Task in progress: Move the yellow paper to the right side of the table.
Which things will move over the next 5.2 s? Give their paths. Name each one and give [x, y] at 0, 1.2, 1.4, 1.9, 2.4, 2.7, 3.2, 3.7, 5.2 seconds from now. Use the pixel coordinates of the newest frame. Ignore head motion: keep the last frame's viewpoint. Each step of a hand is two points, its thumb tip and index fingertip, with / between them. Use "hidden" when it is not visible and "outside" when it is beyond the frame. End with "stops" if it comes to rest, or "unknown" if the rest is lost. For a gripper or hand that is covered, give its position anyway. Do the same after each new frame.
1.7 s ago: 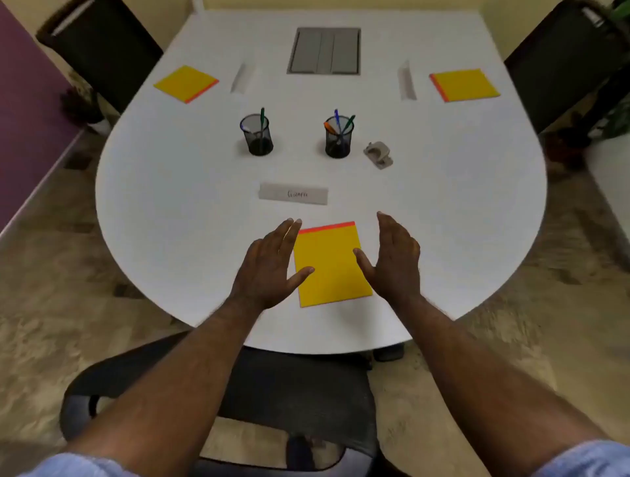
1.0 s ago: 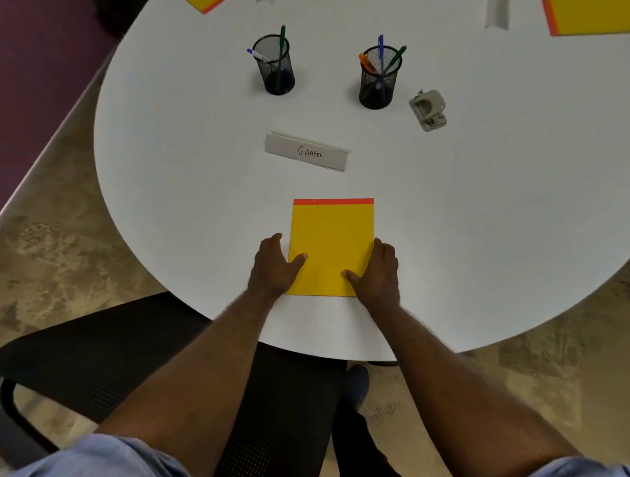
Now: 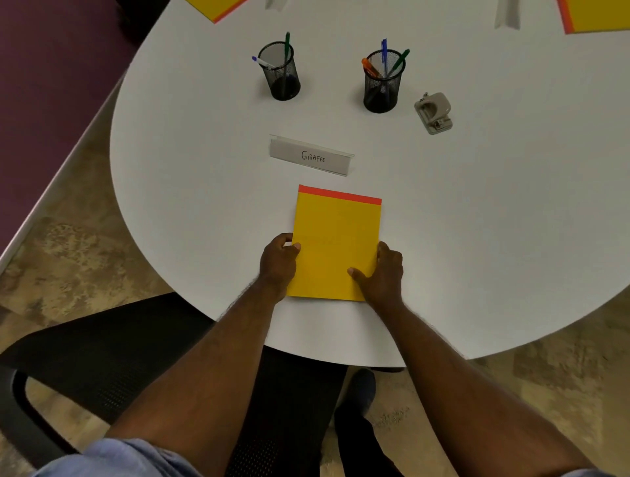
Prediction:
yellow notepad with red strip: [335, 243] outside outside outside outside outside outside outside outside
left hand: [296, 244]/[296, 239] [514, 355]/[518, 330] outside outside outside outside outside outside outside
right hand: [348, 271]/[379, 248] outside outside outside outside outside outside outside outside

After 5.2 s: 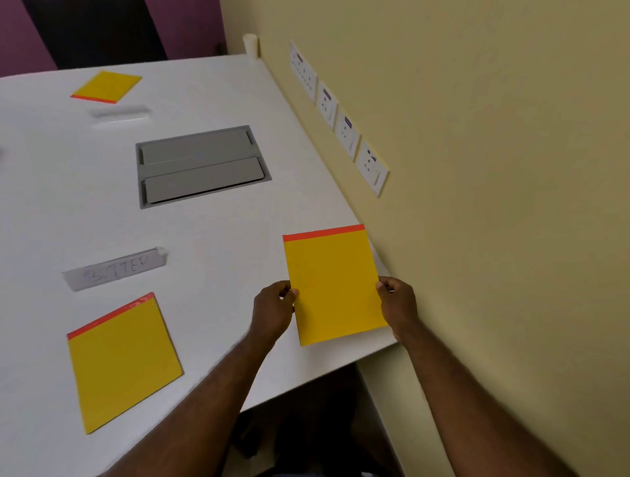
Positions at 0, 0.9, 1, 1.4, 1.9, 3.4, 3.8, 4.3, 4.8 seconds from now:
yellow notepad with red strip: [334, 283] [322, 251] [324, 251] [330, 249] [330, 248] [350, 230] stops
yellow notepad with red strip: [124, 360] [124, 360] [124, 360] [124, 360] [124, 360] [128, 349] [121, 351] [112, 337] [209, 272]
left hand: [291, 289]/[293, 286] [296, 240]/[292, 237] [298, 239]/[294, 237] [302, 240]/[300, 236] [315, 238]/[302, 237] [120, 369]/[79, 376] [96, 372]/[71, 387] [72, 358]/[72, 354] [172, 297]/[169, 285]
right hand: [379, 286]/[375, 281] [344, 239]/[356, 224] [344, 239]/[357, 224] [337, 246]/[351, 229] [338, 248]/[350, 227] [172, 349]/[168, 312] [163, 364]/[158, 328] [154, 352]/[158, 311] [228, 284]/[236, 248]

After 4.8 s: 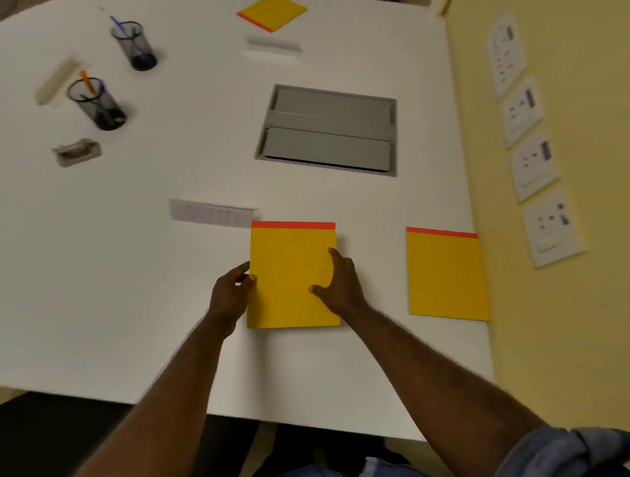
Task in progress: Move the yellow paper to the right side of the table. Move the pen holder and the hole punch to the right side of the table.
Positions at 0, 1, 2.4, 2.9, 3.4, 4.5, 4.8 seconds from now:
yellow notepad with red strip: [293, 274] [427, 273] [444, 273] [433, 248] stops
left hand: [248, 275]/[249, 259] [398, 270]/[395, 259] [396, 269]/[386, 250] [243, 302]/[231, 271] [47, 406]/outside outside outside
right hand: [305, 287]/[329, 249] [431, 274]/[469, 256] [413, 274]/[434, 251] [273, 298]/[277, 262] [102, 373]/[97, 313] outside outside

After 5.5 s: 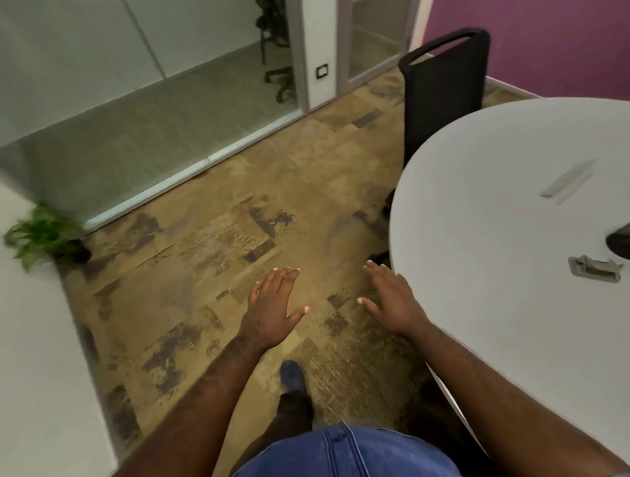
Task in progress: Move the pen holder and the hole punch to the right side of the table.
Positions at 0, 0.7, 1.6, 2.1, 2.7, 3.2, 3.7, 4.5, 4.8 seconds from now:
grey hole punch: [595, 268] [595, 268] [595, 268] [596, 268] [579, 251] [546, 211] [539, 208] [529, 209] [528, 205]
black mesh pen holder with orange, blue and green pens: [620, 241] [620, 241] [620, 241] [620, 241] [620, 241] [620, 241] [620, 241] outside outside
left hand: [305, 302]/[296, 266] [393, 214]/[405, 188] [503, 217]/[536, 202] [498, 222]/[533, 214] [519, 220]/[539, 212] [553, 203]/[560, 207] [547, 197]/[550, 203] [539, 196]/[540, 204] [535, 197]/[542, 199]
right hand: [359, 296]/[366, 263] [429, 243]/[453, 231] [554, 242]/[588, 251] [606, 262]/[614, 277] [588, 248]/[594, 252] [560, 206]/[561, 206] [623, 221]/outside outside [619, 211]/outside

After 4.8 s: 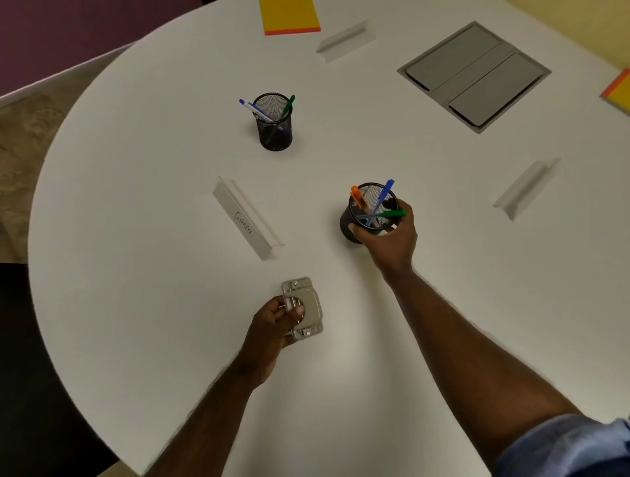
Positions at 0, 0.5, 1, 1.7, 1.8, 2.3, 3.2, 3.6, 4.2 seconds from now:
grey hole punch: [302, 308] [365, 341] outside outside outside outside outside outside outside
black mesh pen holder with orange, blue and green pens: [369, 212] [466, 318] outside outside outside outside outside outside outside
left hand: [303, 308]/[305, 297] [362, 337]/[364, 324] outside outside outside outside outside outside outside
right hand: [351, 229]/[386, 204] [436, 336]/[490, 309] outside outside outside outside outside outside outside

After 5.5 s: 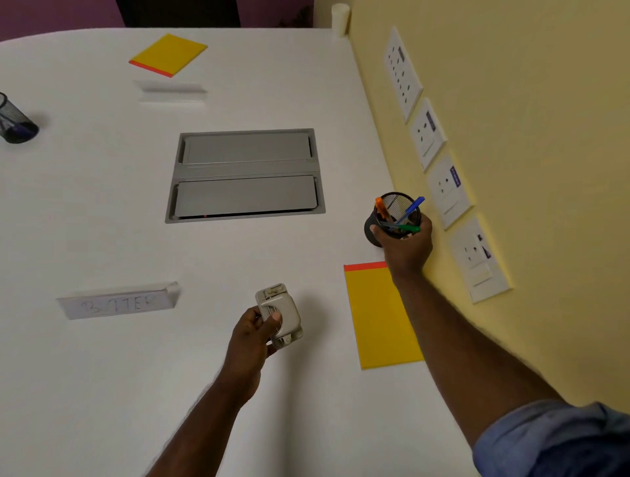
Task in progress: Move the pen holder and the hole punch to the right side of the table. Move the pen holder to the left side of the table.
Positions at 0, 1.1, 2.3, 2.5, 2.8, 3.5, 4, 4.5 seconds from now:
grey hole punch: [280, 316] [281, 301] [361, 245] [380, 243] [386, 245] [390, 254] hidden hidden
black mesh pen holder with orange, blue and green pens: [393, 219] [387, 207] [387, 208] [387, 208] [387, 208] [387, 208] hidden hidden
left hand: [276, 315]/[281, 310] [276, 310]/[280, 302] [288, 365]/[256, 302] [288, 364]/[256, 300] [288, 364]/[256, 300] [241, 350]/[207, 303] outside unknown
right hand: [373, 228]/[410, 214] [371, 210]/[404, 201] [366, 249]/[366, 248] [383, 246]/[382, 248] [390, 247]/[388, 247] [284, 296]/[288, 292] outside/[30, 449] outside

